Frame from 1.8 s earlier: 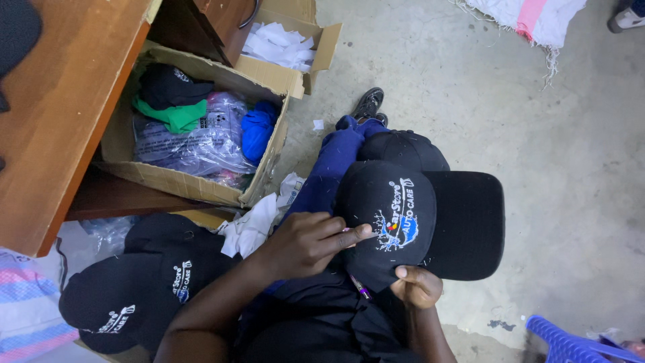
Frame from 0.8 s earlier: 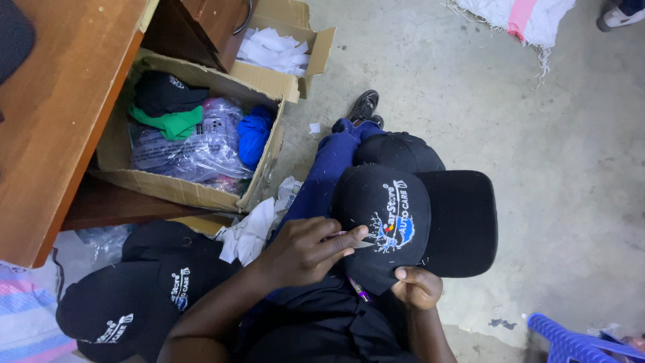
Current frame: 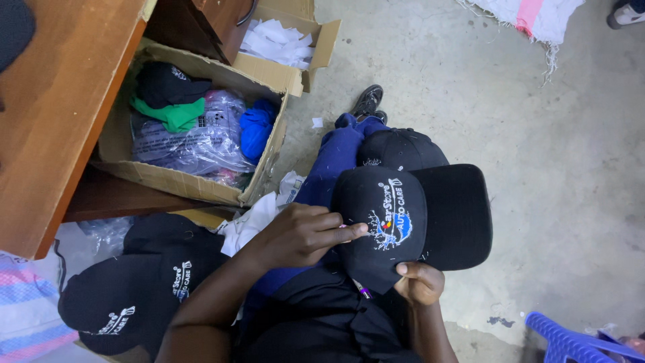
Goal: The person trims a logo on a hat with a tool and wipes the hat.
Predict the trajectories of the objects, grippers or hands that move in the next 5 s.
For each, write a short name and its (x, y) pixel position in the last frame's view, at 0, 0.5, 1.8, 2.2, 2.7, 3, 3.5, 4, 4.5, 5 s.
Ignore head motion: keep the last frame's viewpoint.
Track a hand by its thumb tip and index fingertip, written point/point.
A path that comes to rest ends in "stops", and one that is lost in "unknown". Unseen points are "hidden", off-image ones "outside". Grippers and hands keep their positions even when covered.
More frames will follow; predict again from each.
black cap with embroidered logo: (407, 223) (406, 225) (406, 227) (404, 226) (408, 227) (411, 228) (413, 225) (418, 224) (420, 224) (416, 221)
left hand: (339, 240)/(366, 234) (343, 241)/(366, 235) (349, 242)/(364, 227) (344, 241)/(366, 230) (353, 250)/(361, 231) (359, 255)/(364, 233) (361, 250)/(368, 230) (362, 255)/(370, 230) (362, 256)/(372, 229) (363, 243)/(372, 227)
right hand: (402, 271)/(390, 232) (402, 273)/(389, 241) (406, 277)/(398, 240) (412, 276)/(397, 240) (404, 276)/(385, 242) (395, 277)/(389, 261) (389, 275)/(376, 268) (400, 274)/(387, 237) (399, 276)/(385, 243) (383, 269)/(385, 272)

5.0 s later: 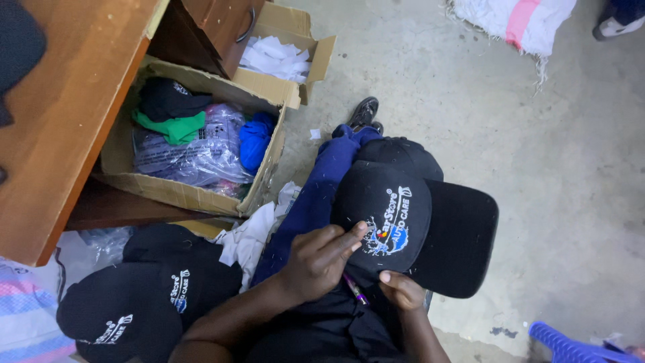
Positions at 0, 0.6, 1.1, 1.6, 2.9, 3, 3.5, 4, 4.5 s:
black cap with embroidered logo: (411, 228) (399, 233) (397, 234) (396, 234) (399, 239) stops
small thread snips: (357, 240) (361, 246) (362, 244) (354, 239) (346, 235) (347, 238) (346, 229) (351, 231) (344, 237)
left hand: (355, 246)/(363, 229) (354, 259)/(369, 239) (355, 258)/(371, 237) (351, 253)/(365, 237) (338, 248)/(356, 228) (340, 252)/(357, 232) (339, 243)/(353, 220) (346, 247)/(360, 224) (337, 249)/(352, 230)
right hand: (380, 277)/(382, 279) (372, 280)/(376, 257) (371, 279)/(377, 254) (370, 279)/(377, 256) (377, 286)/(390, 252) (376, 288)/(391, 249) (373, 290)/(388, 245) (376, 288)/(384, 257) (377, 290)/(388, 252)

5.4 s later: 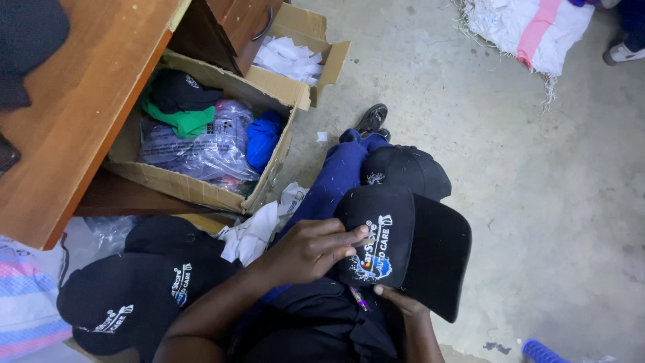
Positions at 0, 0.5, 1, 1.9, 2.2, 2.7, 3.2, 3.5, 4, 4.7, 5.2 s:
black cap with embroidered logo: (400, 246) (403, 246) (403, 247) (393, 220) (404, 220) (405, 222) (403, 222) (404, 228) (406, 229) (406, 232) (411, 232)
small thread snips: (357, 241) (363, 231) (361, 231) (341, 199) (367, 236) (375, 244) (378, 244) (378, 241) (380, 241) (382, 240) (370, 238)
left hand: (353, 256)/(369, 236) (354, 248)/(367, 226) (357, 247)/(371, 226) (349, 220)/(352, 189) (368, 258)/(375, 262) (378, 260)/(383, 234) (377, 255)/(389, 237) (374, 248)/(385, 233) (370, 251)/(387, 236) (376, 252)/(386, 233) (363, 248)/(376, 230)
right hand: (377, 293)/(395, 253) (356, 248)/(365, 229) (371, 288)/(377, 274) (380, 272)/(376, 274) (383, 263)/(385, 258) (390, 259)/(400, 243) (393, 266)/(402, 248) (389, 266)/(395, 252) (388, 274)/(397, 255) (383, 276)/(383, 267) (391, 272)/(403, 246)

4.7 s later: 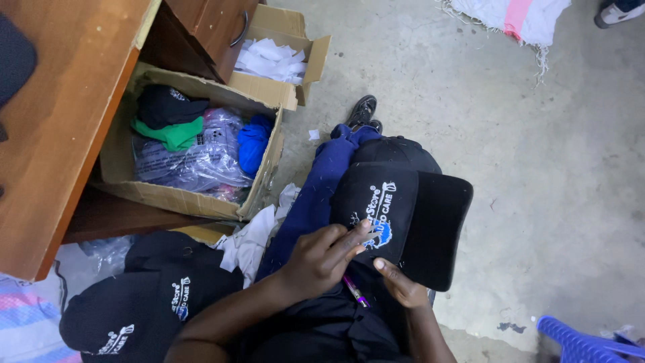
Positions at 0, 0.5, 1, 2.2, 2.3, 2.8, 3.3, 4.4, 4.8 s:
black cap with embroidered logo: (398, 224) (402, 224) (405, 223) (414, 225) stops
left hand: (360, 250)/(366, 230) (349, 246)/(356, 228) (348, 244)/(362, 230) (357, 261)/(369, 237) (360, 261)/(370, 236) (361, 250)/(368, 235) (361, 252)/(371, 235) (358, 254)/(364, 236) (361, 257)/(370, 240)
right hand: (379, 270)/(378, 261) (385, 266)/(395, 238) (389, 266)/(386, 244) (390, 280)/(393, 267) (390, 277)/(391, 268) (387, 280)/(393, 262) (391, 272)/(395, 266) (391, 268)/(393, 258) (394, 262)/(401, 240)

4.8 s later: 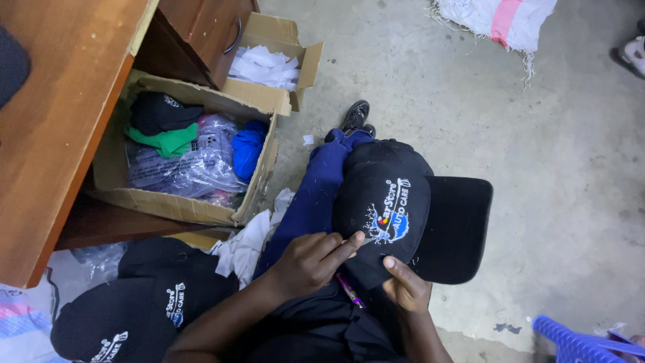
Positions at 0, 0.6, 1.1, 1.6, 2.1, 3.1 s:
black cap with embroidered logo: (408, 224) (408, 221) (399, 226) (403, 226) (394, 228) (392, 229)
left hand: (356, 257)/(364, 240) (349, 260)/(365, 243) (334, 255)/(365, 246) (342, 255)/(366, 242) (340, 261)/(360, 244) (334, 256)/(359, 247)
right hand: (389, 263)/(396, 240) (389, 274)/(395, 261) (386, 274)/(397, 252) (388, 274)/(397, 260) (386, 263)/(399, 229) (385, 263)/(396, 232)

